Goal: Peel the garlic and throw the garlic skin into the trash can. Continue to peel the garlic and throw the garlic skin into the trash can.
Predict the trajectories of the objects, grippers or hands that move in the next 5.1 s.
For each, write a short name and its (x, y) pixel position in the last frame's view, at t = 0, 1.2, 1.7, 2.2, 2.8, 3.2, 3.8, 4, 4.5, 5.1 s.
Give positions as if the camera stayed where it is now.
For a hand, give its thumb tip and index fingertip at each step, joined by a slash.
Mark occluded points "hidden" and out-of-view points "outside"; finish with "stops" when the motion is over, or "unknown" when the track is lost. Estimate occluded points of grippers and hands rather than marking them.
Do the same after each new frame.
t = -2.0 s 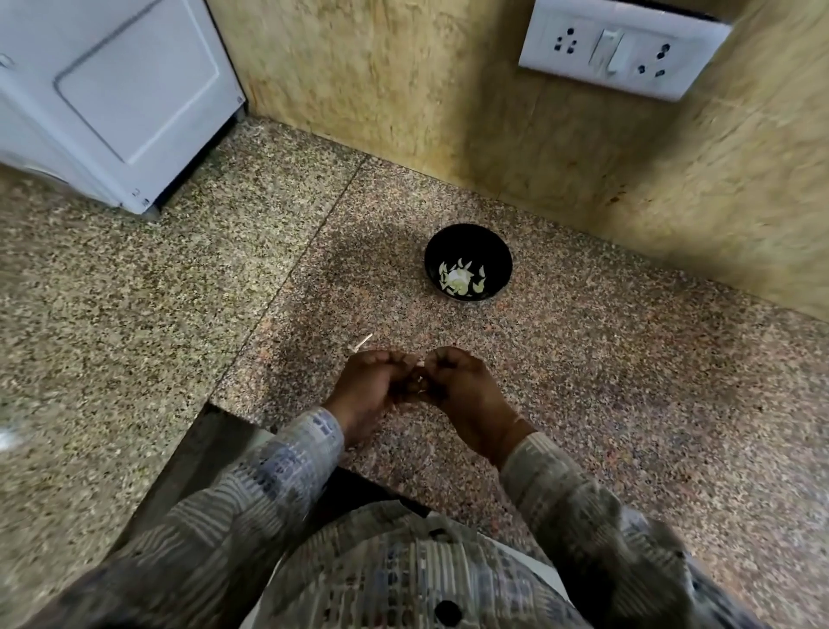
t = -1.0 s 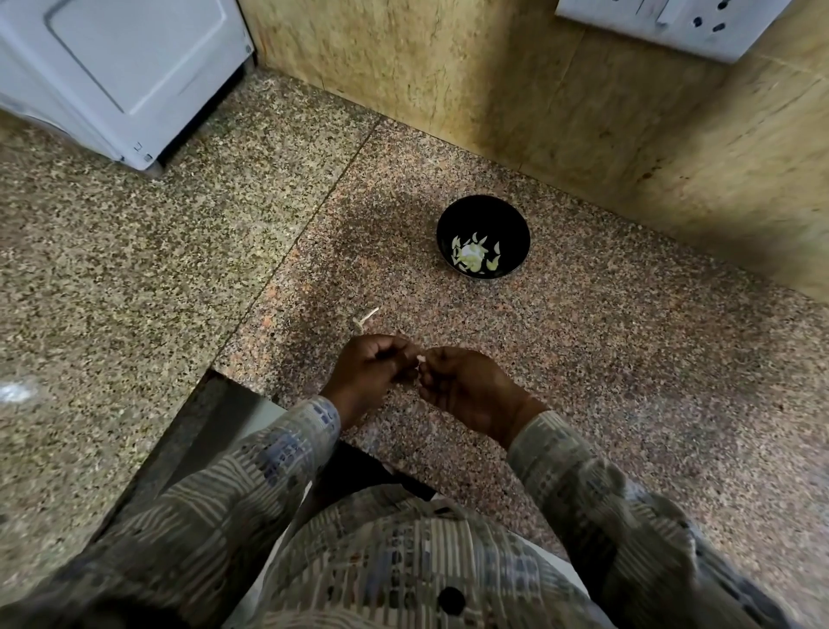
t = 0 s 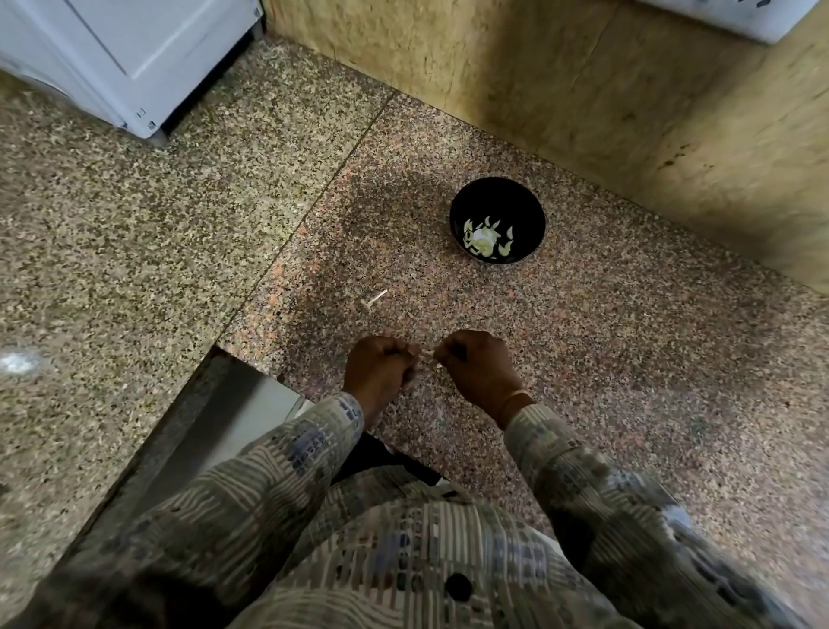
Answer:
left hand: (413, 349)/(416, 364) (383, 375)/(383, 382) (335, 395)/(347, 390) outside outside outside outside outside outside outside
right hand: (438, 355)/(440, 361) (445, 373)/(440, 378) (348, 398)/(345, 395) outside outside outside outside outside outside outside

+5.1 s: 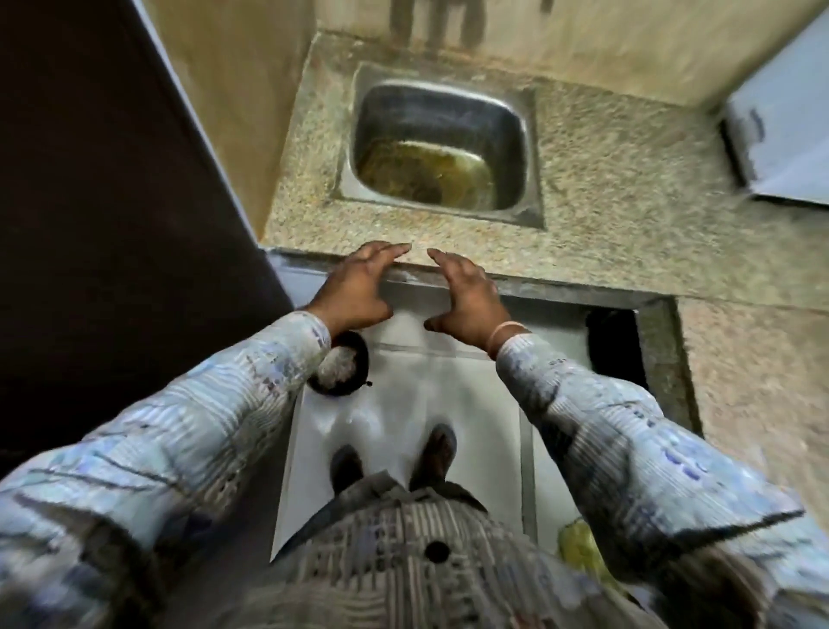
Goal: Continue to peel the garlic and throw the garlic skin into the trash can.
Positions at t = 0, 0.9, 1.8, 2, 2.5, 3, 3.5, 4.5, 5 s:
left hand: (388, 311)/(411, 249) (778, 387)/(828, 348) (792, 386)/outside (799, 395)/(822, 394) (808, 418)/(799, 419) (801, 424)/(795, 425) (813, 434)/(825, 436) outside/(822, 437) outside
right hand: (431, 327)/(439, 252) (776, 420)/outside (822, 451)/(817, 452) (828, 452)/(816, 451) (813, 449)/(805, 449) outside outside outside outside

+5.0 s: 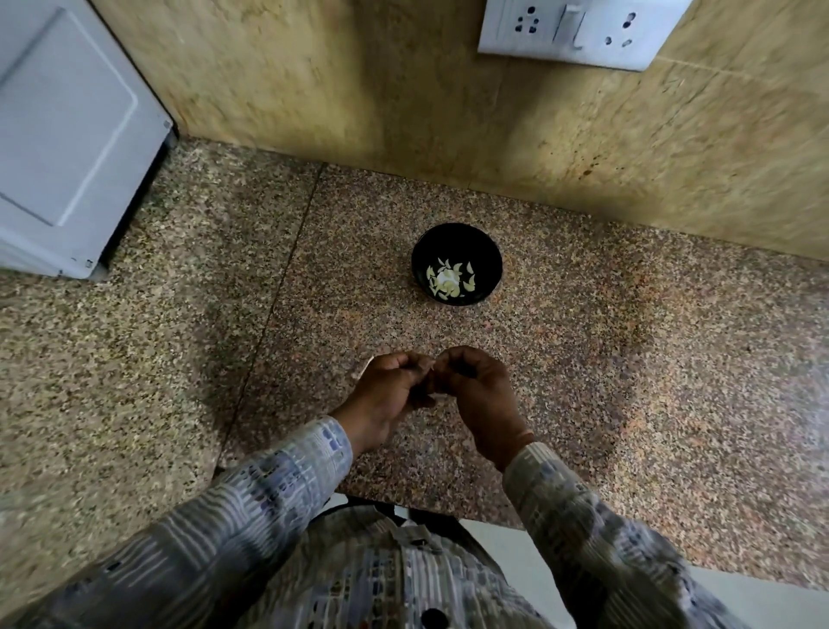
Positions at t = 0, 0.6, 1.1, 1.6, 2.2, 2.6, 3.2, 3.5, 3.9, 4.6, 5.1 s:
small garlic clove: (433, 367) (463, 380) (468, 393) (462, 403) (458, 400) (455, 398) (448, 386) (443, 377) (441, 382) (436, 390) (435, 394)
left hand: (428, 365)/(437, 370) (454, 387)/(460, 380) (460, 401)/(460, 390) (451, 407)/(459, 396) (451, 403)/(453, 392) (439, 401)/(448, 392) (443, 396)/(440, 382) (436, 388)/(436, 368) (437, 393)/(439, 378) (429, 394)/(429, 382) (427, 396)/(426, 384)
right hand: (442, 371)/(438, 371) (471, 383)/(467, 382) (478, 397)/(474, 395) (470, 407)/(465, 399) (463, 403)/(452, 402) (468, 397)/(462, 404) (458, 386)/(449, 389) (453, 376)/(449, 382) (455, 378)/(457, 388) (443, 385)/(438, 391) (448, 393)/(432, 392)

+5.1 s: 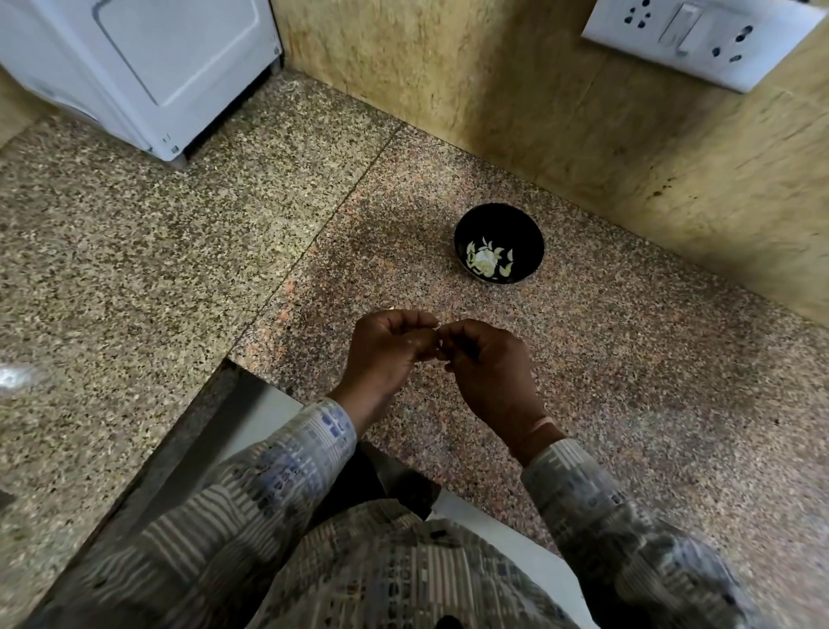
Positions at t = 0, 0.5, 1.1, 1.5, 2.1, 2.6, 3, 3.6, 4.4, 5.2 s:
thin pale garlic stem: (383, 314) (383, 314) (383, 314) (383, 314) (387, 310) (374, 304) (345, 375) outside outside hidden
left hand: (432, 342)/(434, 330) (414, 317)/(417, 313) (344, 282)/(345, 276) (339, 295)/(344, 286) (386, 317)/(377, 315) (374, 324)/(376, 317) (348, 396)/(348, 385) outside outside outside
right hand: (452, 346)/(438, 339) (449, 337)/(448, 323) (425, 398)/(420, 390) (416, 322)/(415, 315) (418, 332)/(415, 334) (391, 325)/(388, 324) (359, 390)/(352, 381) outside outside outside

